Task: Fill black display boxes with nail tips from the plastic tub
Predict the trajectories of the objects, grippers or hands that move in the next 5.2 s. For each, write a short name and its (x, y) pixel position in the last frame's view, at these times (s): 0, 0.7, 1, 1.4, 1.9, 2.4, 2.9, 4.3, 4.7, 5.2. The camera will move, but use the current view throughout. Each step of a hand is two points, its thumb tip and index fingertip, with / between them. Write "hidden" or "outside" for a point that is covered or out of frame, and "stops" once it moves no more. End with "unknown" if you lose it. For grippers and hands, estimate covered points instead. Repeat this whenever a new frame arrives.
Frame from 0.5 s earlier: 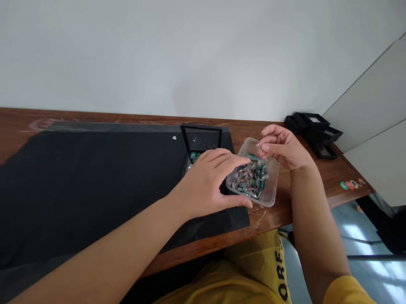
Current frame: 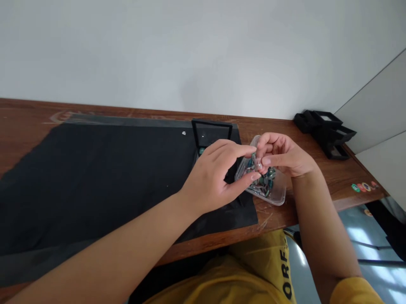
clear plastic tub of nail tips: (265, 176) (265, 176) (265, 176) (262, 167) (268, 168) (274, 161) (274, 159) (281, 152) stops
black hinged display box: (212, 138) (212, 138) (212, 138) (212, 138) (212, 138) (212, 138) (212, 138) (214, 151) (217, 156) (224, 163)
shiny decorated nail tip: (258, 165) (254, 171) (228, 152) (224, 165) (223, 163) (223, 163) (224, 164) (224, 164) hidden hidden
left hand: (258, 171)/(256, 155) (262, 175)/(256, 168) (232, 159)/(226, 152) (223, 170)/(220, 163) (223, 169)/(220, 162) (224, 168)/(219, 162) (225, 157)/(217, 159) (204, 132)/(202, 124) (205, 143)/(205, 139) (227, 161)/(219, 162)
right hand: (261, 165)/(260, 152) (255, 171)/(257, 156) (260, 144)/(261, 132) (274, 151)/(268, 143) (275, 151)/(269, 141) (286, 147)/(279, 137) (286, 148)/(280, 137) (295, 133)/(294, 127) (294, 133)/(292, 129) (289, 130)/(289, 129)

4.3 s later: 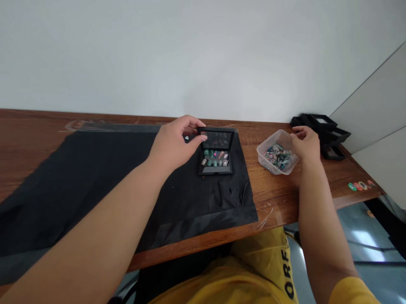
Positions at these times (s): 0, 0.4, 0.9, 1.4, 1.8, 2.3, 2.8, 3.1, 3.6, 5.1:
black hinged display box: (215, 153) (218, 158) (224, 164) (223, 163) (223, 162) (223, 162) (223, 162) (223, 162) (223, 162) (231, 167)
left hand: (206, 136)/(204, 128) (206, 146)/(206, 143) (228, 163)/(220, 164) (231, 178)/(219, 140) (228, 171)/(217, 138) (228, 175)/(211, 126) (225, 171)/(208, 130) (226, 172)/(208, 133) (227, 172)/(209, 139) (232, 187)/(223, 153)
right hand: (292, 135)/(291, 130) (291, 135)/(289, 131) (286, 132)/(286, 131) (283, 135)/(286, 131) (282, 135)/(285, 132) (281, 135)/(285, 132) (283, 132)/(286, 130) (283, 132)/(286, 131) (283, 132)/(286, 131) (281, 130)/(282, 128)

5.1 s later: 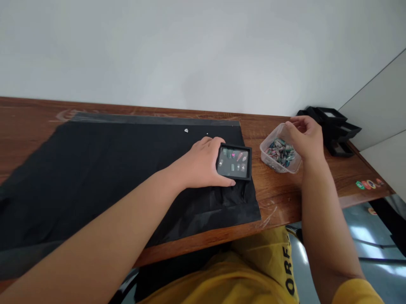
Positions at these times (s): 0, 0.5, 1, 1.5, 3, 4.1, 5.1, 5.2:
left hand: (234, 184)/(225, 147) (238, 176)/(224, 144) (237, 163)/(224, 144) (238, 161)/(227, 146) (232, 177)/(224, 142) (231, 162)/(224, 147) (229, 139)/(222, 145) (230, 138)/(224, 146)
right hand: (287, 124)/(288, 122) (281, 124)/(280, 121) (248, 165)/(251, 168) (223, 181)/(229, 188) (227, 183)/(230, 180) (226, 184)/(221, 167) stops

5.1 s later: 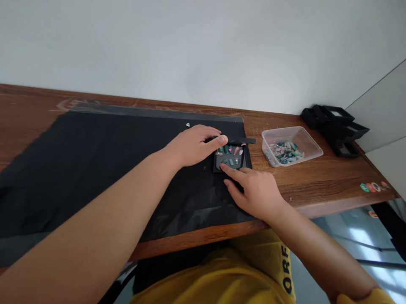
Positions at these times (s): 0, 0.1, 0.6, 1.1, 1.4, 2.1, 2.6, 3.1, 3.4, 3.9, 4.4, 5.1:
left hand: (232, 135)/(224, 142) (233, 134)/(226, 143) (230, 151)/(223, 129) (218, 162)/(212, 155) (219, 161)/(216, 156) (220, 164)/(222, 157) (220, 165)/(219, 158) (227, 165)/(216, 165) (226, 162)/(227, 161) (223, 162)/(216, 164) (229, 157)/(221, 160) (214, 166)/(205, 171)
right hand: (227, 181)/(220, 165) (227, 181)/(220, 165) (227, 181)/(222, 166) (228, 179)/(230, 168) (229, 179)/(230, 168) (248, 161)/(251, 151) (256, 157)/(258, 151) (255, 159)/(253, 155) (255, 158)/(253, 155) (253, 159)/(254, 155) (256, 162)/(255, 162) (255, 160)/(254, 155)

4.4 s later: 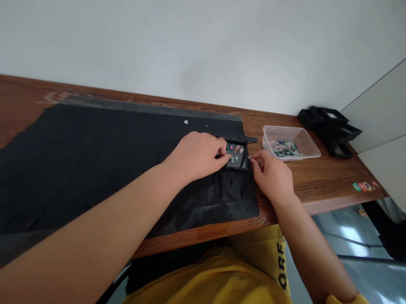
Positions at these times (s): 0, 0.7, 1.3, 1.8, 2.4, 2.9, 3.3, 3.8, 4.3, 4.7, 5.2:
left hand: (228, 155)/(219, 158) (213, 164)/(204, 169) (216, 162)/(225, 152) (220, 159)/(223, 150) (216, 158)/(216, 156) (222, 160)/(222, 159) (222, 158)/(226, 160) (223, 154)/(228, 162) (213, 154)/(211, 151) (216, 153)/(209, 155) (218, 157)/(209, 159)
right hand: (254, 160)/(253, 161) (253, 159)/(252, 154) (252, 158)/(252, 160) (252, 159)/(251, 161) (252, 159)/(250, 160) (252, 160)/(250, 161) (252, 159)/(249, 161) (252, 159)/(250, 160) (249, 158)/(246, 160) (242, 160)/(242, 165) (246, 154)/(243, 163)

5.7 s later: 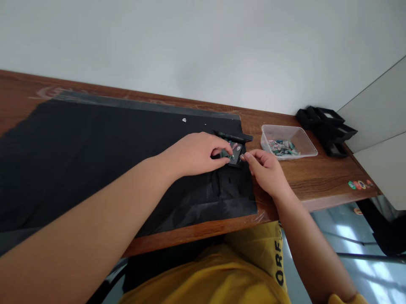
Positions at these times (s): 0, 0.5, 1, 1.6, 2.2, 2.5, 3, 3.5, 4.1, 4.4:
left hand: (227, 159)/(227, 158) (227, 160)/(225, 162) (224, 158)/(222, 161) (241, 163)/(237, 161) (244, 157)/(245, 152) (241, 156)/(246, 152) (244, 157)/(246, 155) (247, 163)/(247, 159) (248, 161)/(241, 159) (248, 161)/(237, 161)
right hand: (242, 153)/(241, 161) (239, 156)/(239, 164) (240, 155)/(243, 164) (247, 148)/(249, 162) (247, 148)/(250, 163) (247, 148)/(250, 161) (246, 149)/(249, 163) (246, 147)/(252, 163) (245, 148)/(247, 166) (244, 149)/(244, 166)

